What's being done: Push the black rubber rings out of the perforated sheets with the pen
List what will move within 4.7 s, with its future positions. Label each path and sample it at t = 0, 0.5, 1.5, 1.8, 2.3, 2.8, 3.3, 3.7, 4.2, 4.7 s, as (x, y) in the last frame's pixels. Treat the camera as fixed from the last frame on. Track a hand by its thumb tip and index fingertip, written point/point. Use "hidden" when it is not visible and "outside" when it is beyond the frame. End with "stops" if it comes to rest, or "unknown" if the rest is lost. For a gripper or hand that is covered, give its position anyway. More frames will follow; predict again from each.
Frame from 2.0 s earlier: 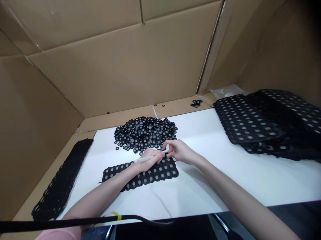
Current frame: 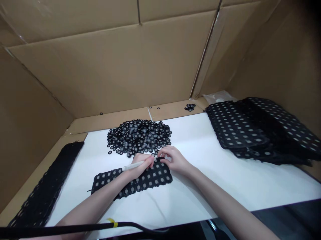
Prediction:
white pen: (139, 164) (138, 164) (142, 164) (145, 164) (142, 161) (139, 159) (137, 160) (170, 168) (210, 166) (217, 171)
black perforated rubber sheet: (132, 179) (132, 179) (135, 179) (137, 178) (135, 178) (133, 178) (132, 181) (176, 175) (209, 176) (218, 180)
left hand: (152, 156)/(150, 169) (153, 157)/(151, 170) (156, 159)/(155, 170) (158, 160)/(155, 171) (156, 158)/(154, 169) (152, 154)/(152, 165) (153, 154)/(152, 165) (189, 161)/(186, 173) (235, 161)/(229, 173) (245, 168)/(235, 179)
right hand: (162, 159)/(159, 159) (162, 159)/(159, 158) (163, 159)/(163, 159) (162, 159)/(162, 160) (162, 158)/(162, 159) (162, 159)/(160, 159) (164, 159)/(162, 160) (204, 160)/(203, 160) (242, 165)/(242, 167) (251, 171)/(250, 172)

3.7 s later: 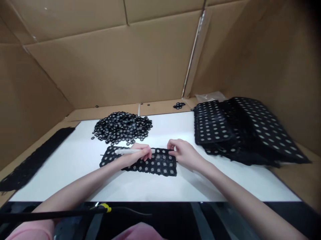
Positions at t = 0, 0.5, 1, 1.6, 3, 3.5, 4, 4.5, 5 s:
white pen: (132, 151) (167, 154) (172, 159) (168, 159) hidden (213, 161) (213, 160) (212, 160) (213, 165)
black perforated rubber sheet: (139, 160) (167, 164) (174, 168) (174, 168) (194, 169) (193, 169) stops
left hand: (150, 147)/(149, 159) (188, 150)/(187, 164) (196, 158)/(192, 170) (191, 158)/(187, 170) unknown
right hand: (172, 152)/(169, 152) (206, 160)/(204, 161) (212, 166)/(211, 167) (213, 168)/(212, 167) (239, 171)/(241, 172) (242, 173)/(246, 174) (240, 172)/(244, 174) (238, 175)/(241, 173) (239, 175)/(245, 177)

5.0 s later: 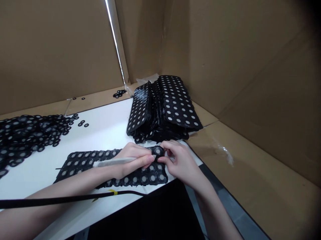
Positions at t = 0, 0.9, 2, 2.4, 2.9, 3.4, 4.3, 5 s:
white pen: (123, 161) (126, 162) (124, 170) (125, 165) (123, 161) (129, 161) (131, 160) (124, 166)
left hand: (153, 155)/(143, 170) (154, 157)/(142, 171) (156, 163)/(145, 179) (156, 160)/(143, 176) (155, 159)/(142, 176) (157, 157)/(147, 172) (161, 161)/(146, 174) (156, 163)/(144, 181)
right hand: (161, 156)/(162, 157) (161, 157)/(164, 158) (158, 164)/(162, 156) (160, 165)/(161, 156) (160, 165)/(163, 156) (161, 158)/(164, 151) (163, 158)/(163, 151) (162, 171)/(161, 149)

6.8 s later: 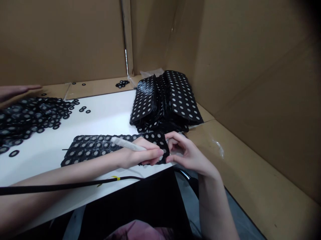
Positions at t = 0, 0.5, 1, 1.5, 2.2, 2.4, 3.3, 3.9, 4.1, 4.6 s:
white pen: (136, 147) (136, 150) (135, 153) (137, 155) (126, 129) (126, 130) (130, 139) (132, 139) (132, 140) (132, 137)
left hand: (163, 152)/(149, 167) (163, 152)/(153, 168) (164, 154)/(152, 168) (166, 159)/(151, 170) (150, 127)/(142, 143) (151, 129)/(143, 144) (154, 136)/(144, 148) (156, 139)/(142, 148) (156, 140)/(141, 149) (154, 136)/(143, 147)

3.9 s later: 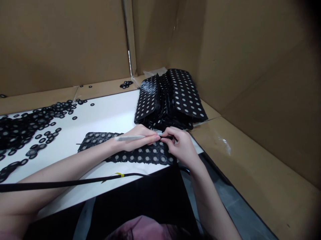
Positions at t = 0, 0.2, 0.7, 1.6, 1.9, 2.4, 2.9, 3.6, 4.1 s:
white pen: (137, 137) (137, 138) (137, 135) (134, 134) (128, 137) (129, 149) (134, 149) (134, 142) (135, 143)
left hand: (160, 137)/(147, 146) (160, 138)/(146, 146) (159, 134)/(148, 145) (158, 134)/(150, 146) (154, 132)/(156, 142) (157, 146)/(151, 154) (160, 145)/(148, 154) stops
right hand: (164, 139)/(163, 141) (164, 139)/(163, 142) (165, 139)/(165, 142) (163, 140)/(164, 140) (163, 141)/(163, 139) (164, 144)/(163, 138) (164, 143)/(165, 142) (165, 144)/(168, 144) (165, 143)/(168, 145)

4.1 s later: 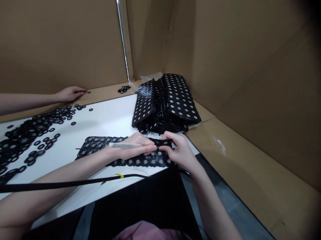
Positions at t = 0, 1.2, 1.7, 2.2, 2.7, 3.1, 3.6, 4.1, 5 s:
white pen: (132, 145) (131, 147) (132, 150) (133, 151) (131, 146) (131, 146) hidden hidden (135, 153)
right hand: (161, 145)/(165, 147) (162, 149)/(161, 138) (163, 149)/(160, 138) (162, 148)/(159, 137) (160, 154)/(160, 131) (161, 155)/(161, 131) (164, 154)/(162, 135) (164, 152)/(160, 134) (164, 153)/(159, 134)

